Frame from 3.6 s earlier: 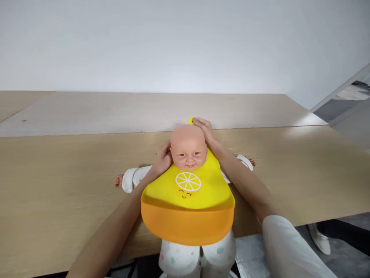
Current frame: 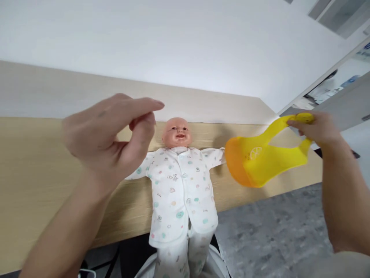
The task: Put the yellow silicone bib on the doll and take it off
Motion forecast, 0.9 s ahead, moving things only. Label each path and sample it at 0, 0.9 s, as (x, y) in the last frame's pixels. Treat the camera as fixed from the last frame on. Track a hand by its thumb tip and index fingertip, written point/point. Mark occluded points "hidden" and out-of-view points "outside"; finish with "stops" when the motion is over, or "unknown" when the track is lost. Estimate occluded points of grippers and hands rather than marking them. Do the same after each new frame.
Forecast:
left hand: (145, 117)/(160, 111) (176, 137)/(185, 139)
right hand: (286, 127)/(291, 123) (280, 140)/(291, 138)

